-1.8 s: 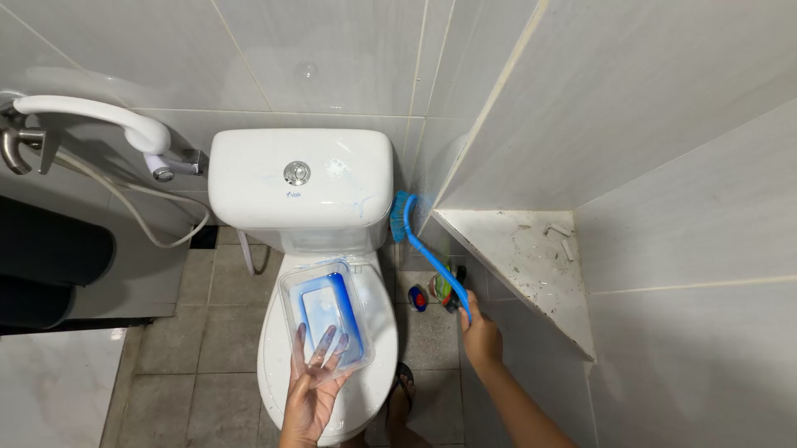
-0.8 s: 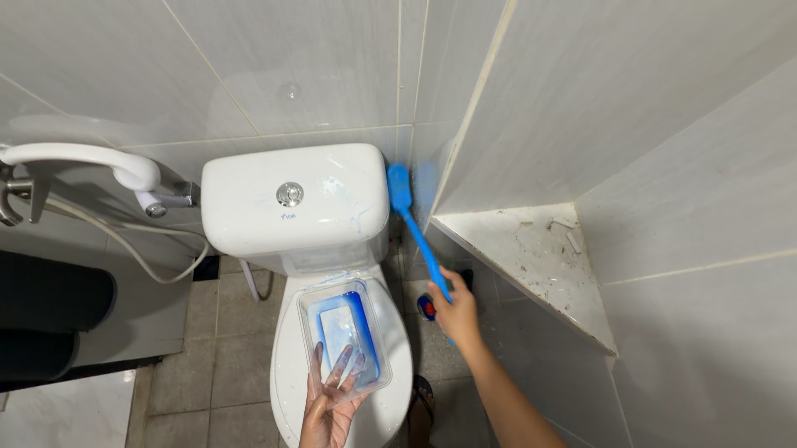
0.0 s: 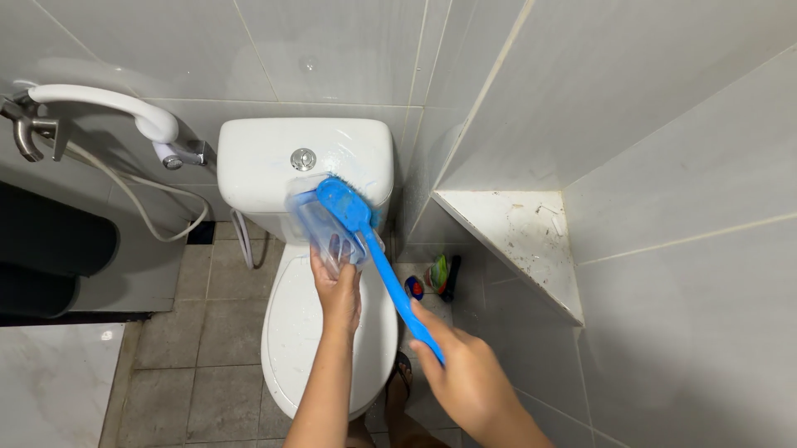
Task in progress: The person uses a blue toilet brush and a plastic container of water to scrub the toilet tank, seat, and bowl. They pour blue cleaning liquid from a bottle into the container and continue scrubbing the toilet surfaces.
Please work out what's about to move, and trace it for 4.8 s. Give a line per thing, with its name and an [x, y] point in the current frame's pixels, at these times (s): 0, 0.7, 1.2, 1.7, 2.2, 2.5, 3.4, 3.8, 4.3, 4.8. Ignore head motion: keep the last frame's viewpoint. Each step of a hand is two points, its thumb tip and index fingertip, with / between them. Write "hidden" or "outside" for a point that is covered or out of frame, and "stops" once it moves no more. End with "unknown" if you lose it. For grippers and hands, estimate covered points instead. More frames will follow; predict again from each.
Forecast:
blue toilet brush: [379, 263] [379, 253] [440, 259] [407, 232] [413, 222] [407, 246] [423, 273] [391, 316] [327, 370] [323, 355]
clear plastic container: [326, 221] [317, 219] [312, 218] [284, 270] [307, 250] [316, 245] [279, 286] [287, 288] [288, 304] [281, 294]
left hand: [352, 266]/[314, 235] [338, 247]/[304, 229] [322, 250]/[291, 233] [288, 310]/[265, 289] [314, 295]/[287, 266] [320, 289]/[297, 262] [285, 331]/[262, 304] [297, 332]/[267, 303] [320, 336]/[282, 320] [302, 332]/[272, 308]
right hand: [413, 345]/[414, 295] [427, 316]/[424, 286] [476, 312]/[463, 290] [410, 256]/[416, 242] [417, 247]/[421, 232] [408, 261]/[409, 250] [428, 307]/[432, 293] [424, 394]/[431, 356] outside/[359, 404] [360, 436]/[362, 386]

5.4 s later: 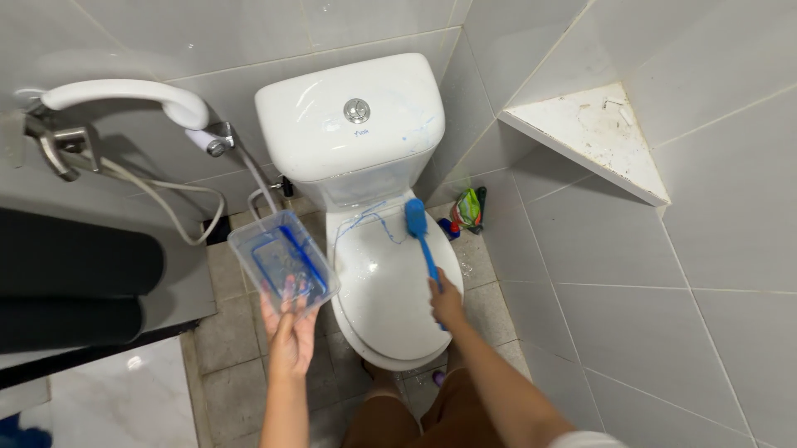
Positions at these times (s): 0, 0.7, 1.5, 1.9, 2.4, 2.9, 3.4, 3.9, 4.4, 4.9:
blue toilet brush: [428, 259] [368, 275] [449, 273] [416, 279] [382, 289] [368, 300] [395, 318] [368, 268] [418, 350] [338, 309]
clear plastic container: [283, 263] [291, 262] [290, 269] [286, 251] [266, 240] [295, 252] [313, 264] [306, 282] [348, 258] [339, 227]
left hand: [297, 309]/[263, 280] [293, 308]/[268, 276] [301, 323]/[272, 284] [274, 293]/[262, 260] [242, 277]/[242, 239] [272, 291]/[275, 248] [289, 307]/[293, 260] [284, 326]/[284, 278] [340, 309]/[335, 262] [333, 280]/[336, 232]
right hand: [429, 280]/[435, 266] [383, 303]/[389, 286] [449, 298]/[457, 287] [419, 315]/[430, 302] [380, 326]/[395, 314] [368, 342]/[382, 327] [390, 362]/[403, 349] [370, 300]/[379, 287] [406, 411]/[430, 374] [305, 396]/[342, 356]

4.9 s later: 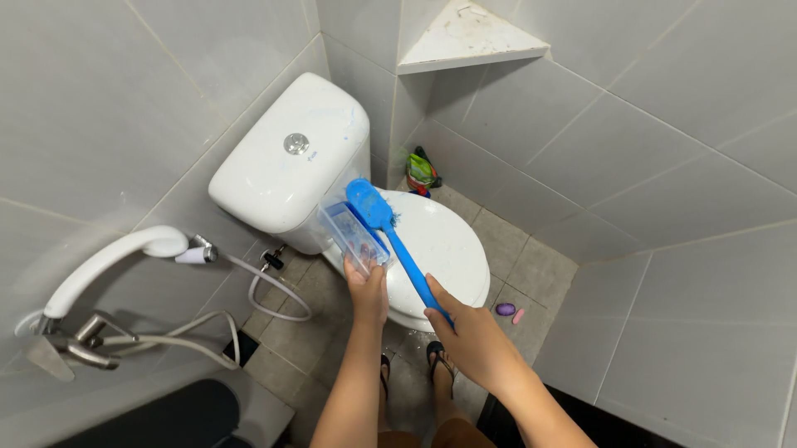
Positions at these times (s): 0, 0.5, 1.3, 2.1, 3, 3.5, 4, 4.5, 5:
blue toilet brush: [401, 253] [401, 283] [492, 311] [463, 266] [405, 281] [401, 320] [488, 336] [504, 385] [528, 379]
clear plastic container: [352, 234] [360, 234] [369, 258] [339, 274] [335, 276] [351, 273] [403, 284] [441, 306] [444, 310]
left hand: [381, 270]/[354, 241] [377, 267]/[358, 240] [366, 295]/[352, 270] [338, 316]/[324, 284] [334, 315]/[321, 284] [355, 311]/[338, 282] [408, 323]/[390, 291] [456, 346]/[435, 312] [457, 343]/[433, 316]
right hand: [432, 318]/[431, 281] [420, 352]/[424, 316] [495, 330]/[498, 319] [459, 279]/[464, 271] [411, 315]/[418, 300] [408, 363]/[417, 348] [493, 389]/[497, 363] [524, 442]/[523, 406] [551, 418]/[538, 390]

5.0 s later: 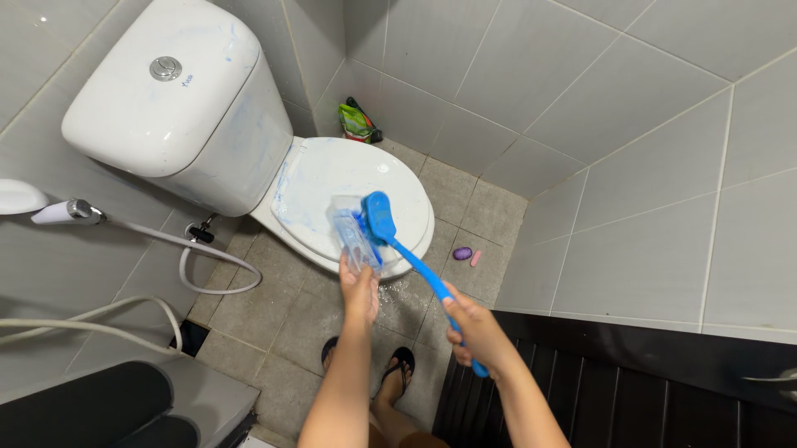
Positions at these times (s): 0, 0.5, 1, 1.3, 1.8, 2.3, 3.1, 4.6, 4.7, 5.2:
blue toilet brush: [425, 271] [429, 281] [369, 304] [366, 297] [312, 277] [340, 287] [332, 237] [396, 241] [381, 257] [402, 247]
clear plastic container: [355, 234] [302, 248] [257, 272] [240, 276] [221, 273] [230, 264] [231, 253] [332, 168] [328, 173] [269, 200]
left hand: [371, 264]/[347, 244] [308, 276]/[292, 259] [264, 311]/[244, 285] [245, 317]/[227, 290] [223, 314]/[210, 292] [232, 300]/[221, 279] [226, 285]/[218, 267] [330, 196]/[316, 181] [322, 201]/[314, 188] [253, 228]/[255, 221]
right hand: [444, 300]/[439, 283] [429, 299]/[434, 286] [377, 340]/[385, 320] [367, 328]/[377, 311] [322, 313]/[334, 298] [347, 327]/[358, 312] [327, 258]/[341, 248] [393, 264]/[402, 250] [381, 279]/[390, 264] [400, 263]/[407, 253]

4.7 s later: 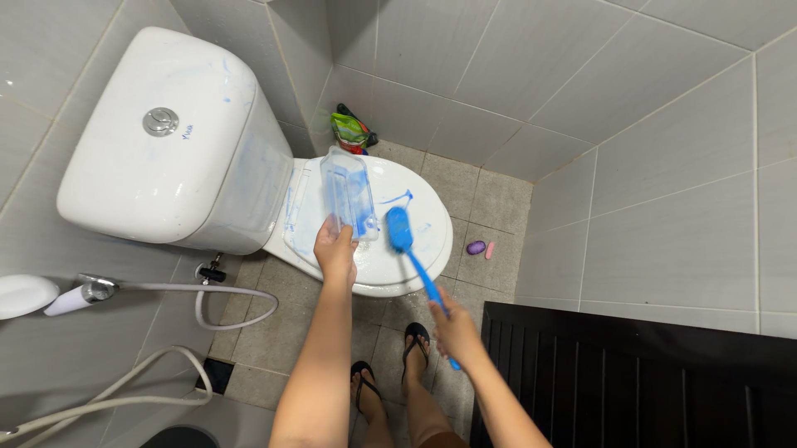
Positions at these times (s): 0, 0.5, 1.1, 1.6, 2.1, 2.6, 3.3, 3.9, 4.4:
blue toilet brush: [426, 280] [436, 259] [428, 246] [404, 239] [331, 253] [306, 213] [322, 295] [354, 261] [410, 242]
clear plastic container: [350, 195] [293, 237] [277, 247] [267, 259] [243, 271] [234, 277] [251, 282] [243, 299] [234, 310]
left hand: [350, 227]/[336, 214] [285, 272]/[280, 260] [273, 276]/[271, 265] [264, 286]/[262, 277] [243, 298]/[243, 287] [230, 311]/[230, 297] [246, 320]/[243, 304] [238, 341]/[235, 320] [228, 350]/[230, 327]
right hand: [432, 304]/[435, 285] [438, 277]/[441, 264] [423, 265]/[427, 255] [401, 259]/[405, 248] [350, 275]/[353, 265] [317, 236]/[324, 226] [345, 324]/[349, 305] [361, 287]/[369, 270] [403, 260]/[409, 251]

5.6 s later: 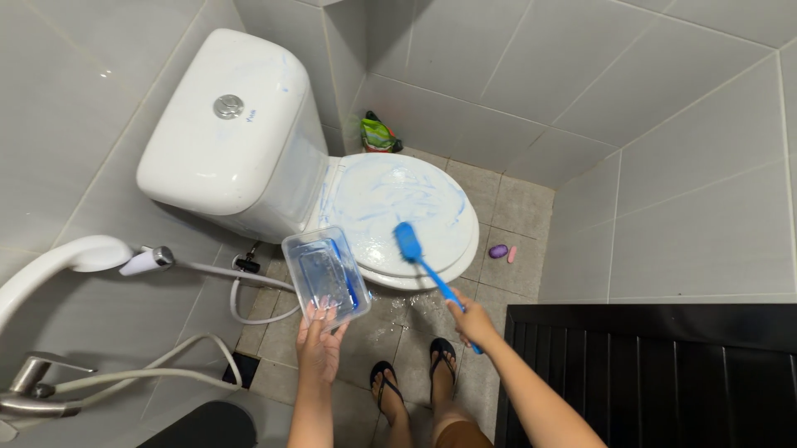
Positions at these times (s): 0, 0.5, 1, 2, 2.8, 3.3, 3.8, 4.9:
blue toilet brush: [436, 280] [490, 289] [485, 208] [407, 297] [445, 304] [461, 308] [512, 321] [517, 198]
clear plastic container: [326, 277] [379, 285] [379, 285] [310, 305] [323, 290] [362, 282] [420, 259] [428, 215]
left hand: [322, 310]/[317, 295] [378, 316]/[368, 302] [379, 318]/[371, 303] [314, 338]/[304, 326] [328, 324]/[319, 310] [369, 318]/[355, 301] [423, 297]/[408, 280] [429, 250]/[414, 236]
right hand: [453, 294]/[453, 285] [498, 310]/[499, 297] [485, 220]/[482, 217] [434, 334]/[427, 310] [481, 349]/[471, 324] [492, 351]/[485, 327] [530, 341]/[522, 337] [528, 211]/[523, 209]

